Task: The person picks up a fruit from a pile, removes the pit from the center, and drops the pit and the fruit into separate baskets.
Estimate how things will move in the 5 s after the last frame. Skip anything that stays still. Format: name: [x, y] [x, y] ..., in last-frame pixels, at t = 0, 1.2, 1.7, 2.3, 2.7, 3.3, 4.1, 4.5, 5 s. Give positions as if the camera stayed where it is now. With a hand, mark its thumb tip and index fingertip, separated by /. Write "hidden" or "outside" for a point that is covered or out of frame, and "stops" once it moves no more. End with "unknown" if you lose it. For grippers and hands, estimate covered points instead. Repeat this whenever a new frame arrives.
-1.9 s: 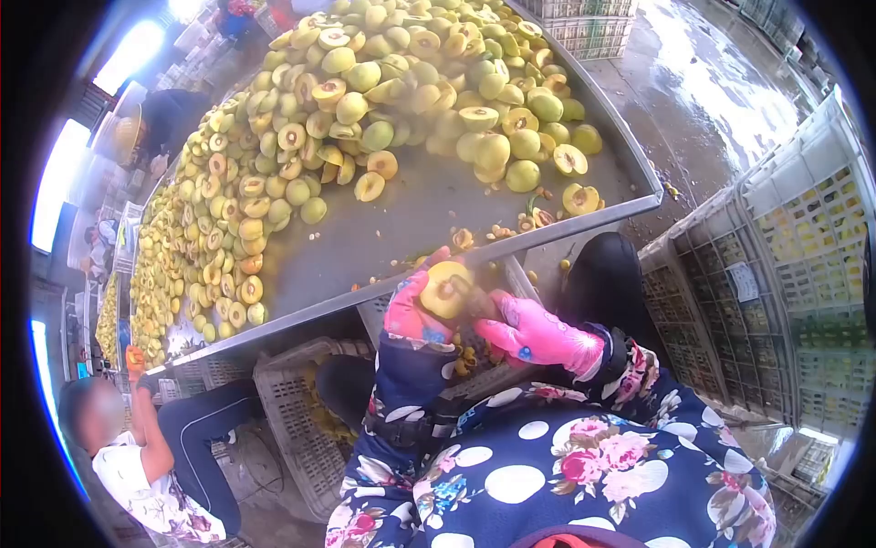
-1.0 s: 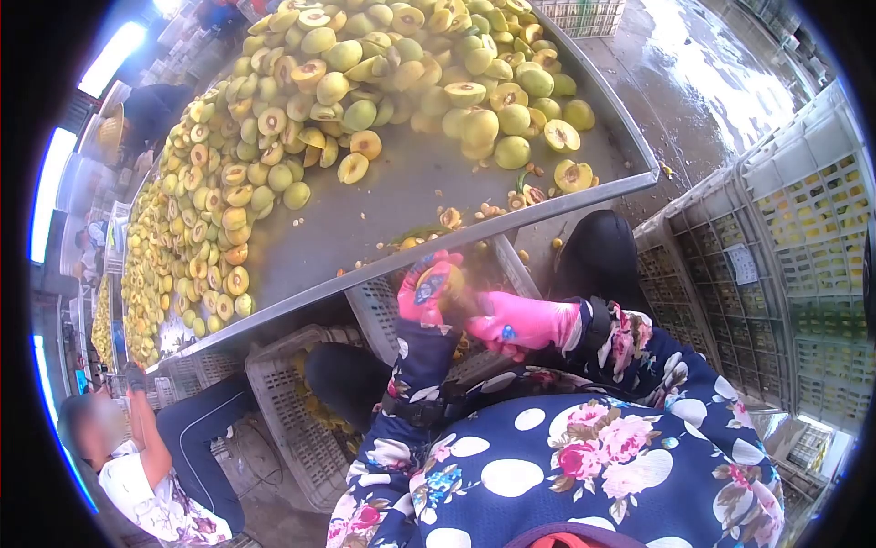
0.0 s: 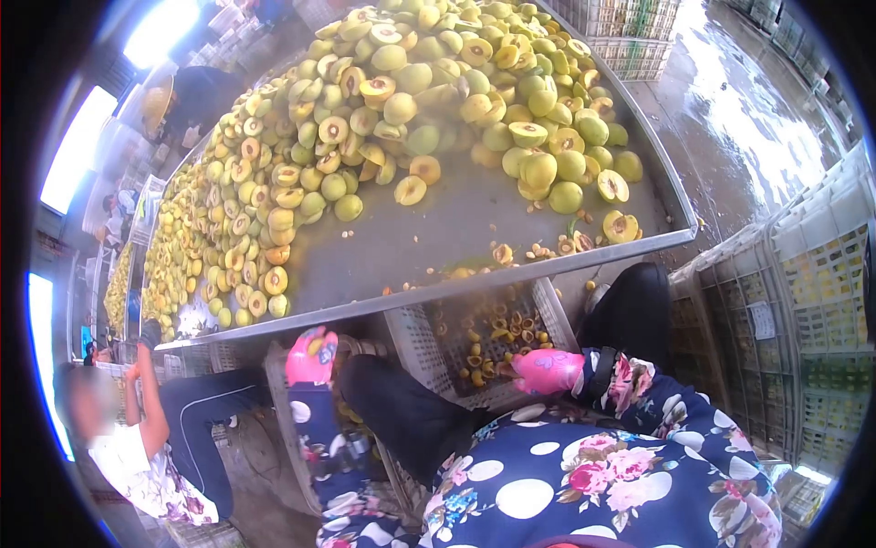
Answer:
small pitting knife: [504, 367] [490, 356] [496, 344] [492, 310] [495, 320] [496, 344] [503, 346] [479, 308] [493, 312]
yellow-orange peach half: [426, 170] [426, 170] [442, 173] [462, 287] [482, 302] [485, 318] hidden hidden hidden
yellow-green peach half: [349, 207] [349, 207] [349, 207] [349, 207] [349, 207] [349, 207] [386, 243] [414, 270] [465, 303]
left hand: [330, 336]/[324, 331] [313, 266]/[315, 264] [437, 179]/[431, 171] [435, 261]/[469, 255] [460, 277]/[487, 272] [445, 296]/[473, 285] [376, 190]/[363, 193] [396, 247]/[416, 240] [438, 278]/[468, 270]
right hand: [512, 385]/[514, 372] [504, 371]/[510, 364] [505, 357]/[508, 350] [498, 338]/[503, 334] [500, 348]/[502, 327] [515, 377]/[514, 390] [504, 363]/[515, 364] [482, 329]/[486, 327] [495, 341]/[505, 328]

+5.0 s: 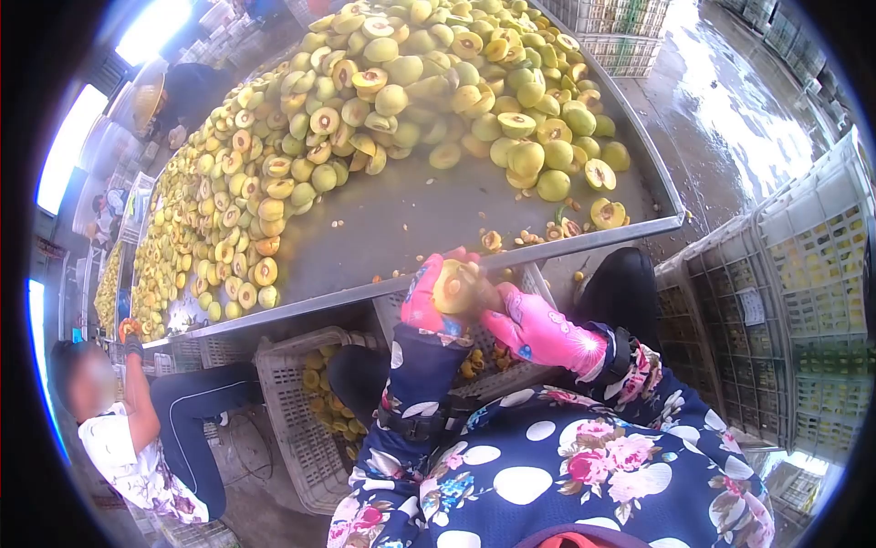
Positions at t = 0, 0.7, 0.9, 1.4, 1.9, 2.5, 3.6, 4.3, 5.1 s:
small pitting knife: [485, 295] [486, 316] [483, 319] [481, 347] [491, 338] [502, 339] [482, 316] [487, 322] [496, 343]
yellow-green peach half: [456, 288] [470, 302] [471, 304] [365, 332] hidden hidden hidden hidden hidden
yellow-green peach half: hidden hidden hidden hidden hidden [383, 220] [458, 302] [470, 306] hidden
left hand: [429, 261]/[459, 253] [464, 275]/[478, 275] [461, 276]/[468, 273] [355, 314]/[357, 306] [368, 170]/[361, 169] [351, 219]/[386, 208] [437, 280]/[456, 271] [453, 283]/[470, 280] [398, 259]/[380, 230]
right hand: [487, 323]/[497, 312] [495, 343]/[496, 327] [493, 345]/[496, 335] [498, 371]/[505, 371] [499, 354]/[504, 346] [498, 354]/[498, 343] [487, 341]/[498, 328] [491, 348]/[492, 346] [496, 358]/[511, 358]

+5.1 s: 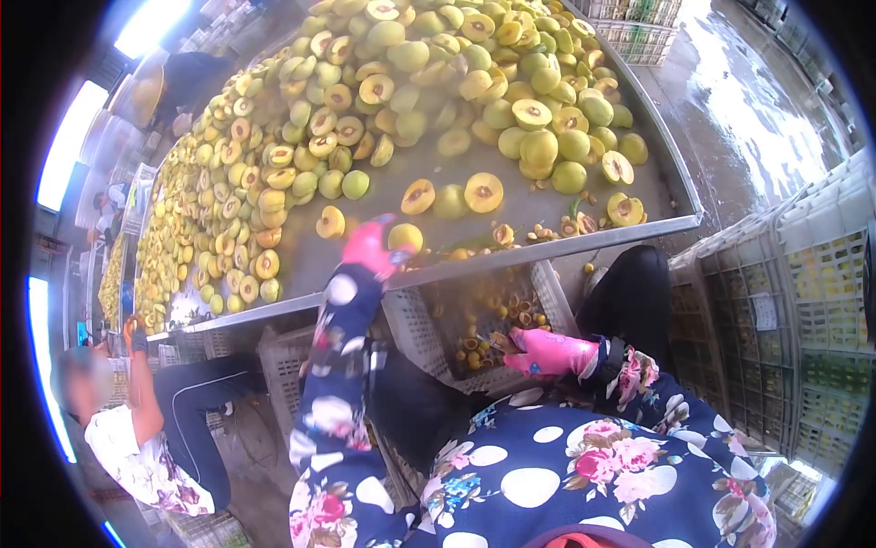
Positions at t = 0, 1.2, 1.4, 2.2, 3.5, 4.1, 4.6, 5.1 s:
small pitting knife: [506, 342] [489, 319] [487, 317] [488, 338] [492, 320] [484, 328] [491, 326] [490, 333]
yellow-green peach half: [405, 240] [467, 308] [468, 306] [476, 311] hidden hidden hidden hidden
yellow-orange peach half: [330, 222] [330, 222] [330, 222] [330, 222] [361, 248] [455, 307] [471, 308] [469, 316]
left hand: [404, 253]/[386, 222] [437, 281]/[462, 267] [444, 281]/[464, 268] [459, 289]/[471, 279] [343, 231]/[365, 221] [417, 283]/[450, 271] [450, 285]/[465, 279] [466, 292]/[463, 288]
right hand: [506, 359]/[521, 358] [495, 346]/[492, 323] [497, 345]/[475, 316] [492, 364]/[507, 371] [489, 345]/[499, 339] [489, 355]/[503, 339] [495, 356]/[502, 339] [497, 356]/[505, 344]

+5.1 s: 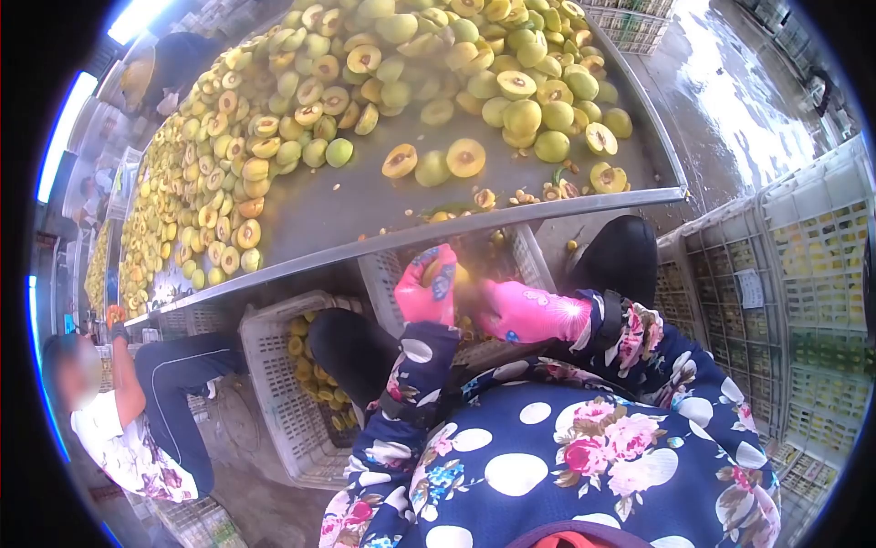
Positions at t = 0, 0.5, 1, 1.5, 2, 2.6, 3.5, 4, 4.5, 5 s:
small pitting knife: [469, 295] [475, 307] [471, 308] [465, 307] [460, 304] [448, 302] [444, 299] [441, 298] [436, 296] [449, 297]
yellow-orange peach half: [449, 278] [461, 293] [458, 292] [455, 288] [453, 286] [443, 284] [439, 282] [436, 278] [433, 276] [448, 280]
left hand: [446, 251]/[443, 248] [458, 272]/[459, 266] [447, 270]/[455, 266] [445, 267]/[452, 263] [441, 266]/[447, 261] [434, 263]/[437, 260] [428, 264]/[430, 262] [420, 263]/[428, 257] [415, 263]/[430, 256] [438, 260]/[448, 257]
right hand: [477, 318]/[485, 307] [484, 339]/[494, 342] [475, 337]/[489, 345] [468, 332]/[482, 342] [461, 327]/[475, 338] [454, 324]/[465, 330] [445, 322]/[452, 327] [440, 320]/[451, 332] [437, 320]/[449, 332] [460, 317]/[470, 328]

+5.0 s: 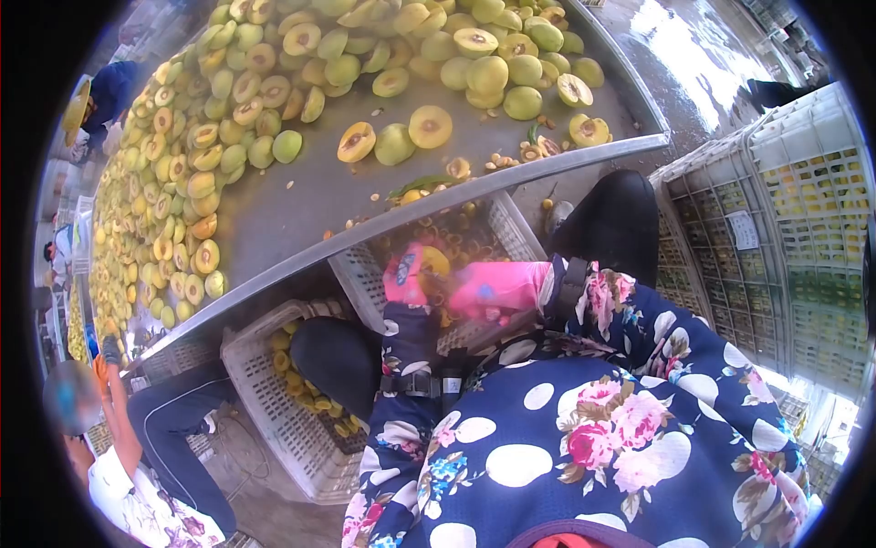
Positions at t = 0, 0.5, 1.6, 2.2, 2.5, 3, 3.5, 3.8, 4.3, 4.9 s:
small pitting knife: [438, 285] [440, 294] [433, 270] [462, 268] [473, 282] [499, 209] [480, 196] [467, 210] [478, 267] [468, 276]
yellow-orange peach half: [433, 266] [433, 271] [412, 264] [343, 336] hidden hidden hidden hidden hidden hidden
yellow-orange peach half: [356, 142] [356, 142] [356, 142] [356, 142] [356, 142] [377, 154] [444, 224] [461, 246] [441, 258] [447, 257]
left hand: [416, 245]/[426, 240] [412, 248]/[422, 243] [389, 249]/[408, 237] [327, 325]/[322, 304] [269, 266]/[255, 259] [384, 150]/[369, 140] [453, 225]/[432, 201] [443, 232]/[440, 210] [399, 235]/[426, 213] [415, 236]/[433, 224]
right hand: [454, 305]/[467, 315] [452, 311]/[467, 321] [447, 282]/[450, 269] [477, 296]/[485, 303] [482, 300]/[491, 300] [496, 230]/[489, 228] [469, 222]/[466, 204] [469, 239]/[471, 219] [488, 298]/[492, 281] [483, 304]/[484, 287]

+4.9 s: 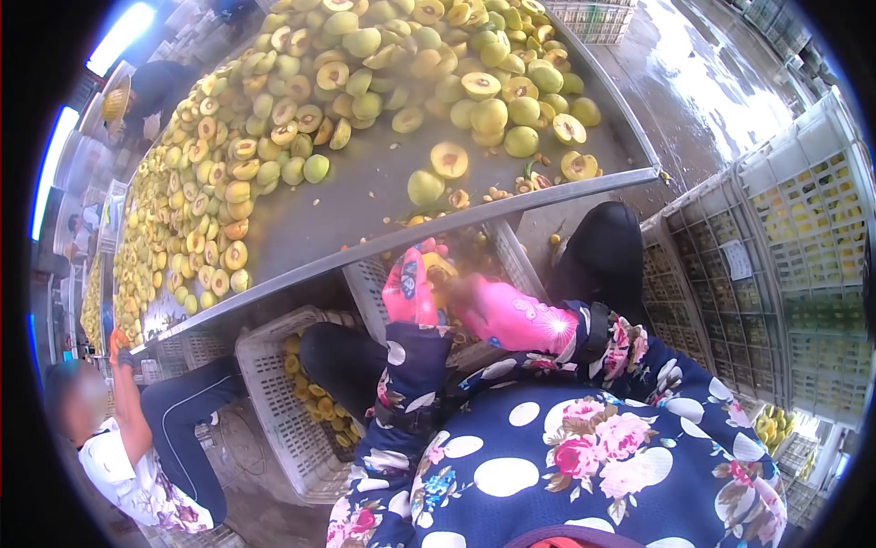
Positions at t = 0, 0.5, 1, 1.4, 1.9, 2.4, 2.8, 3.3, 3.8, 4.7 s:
small pitting knife: [454, 290] [441, 294] [454, 318] [473, 299] [473, 258] [451, 241] [436, 296] [446, 286] [444, 293] [448, 296]
yellow-orange peach half: [437, 273] [435, 276] [290, 332] hidden hidden hidden hidden hidden hidden hidden
yellow-green peach half: [426, 188] [426, 188] [426, 188] [426, 188] [397, 223] [427, 269] [430, 273] stops
left hand: [410, 252]/[428, 244] [407, 257]/[426, 247] [275, 315]/[278, 305] [403, 198]/[383, 177] [367, 196]/[406, 189] [403, 241]/[427, 230] [403, 250]/[422, 239] [394, 257]/[416, 242] [403, 258]/[423, 253] [412, 257]/[420, 250]
right hand: [464, 316]/[468, 302] [454, 317]/[460, 333] [468, 340]/[475, 337] [479, 318]/[488, 315] [476, 284]/[476, 276] [448, 269]/[453, 249] [438, 321]/[438, 300] [454, 311]/[467, 294] [458, 319]/[464, 306] [452, 322]/[455, 316]

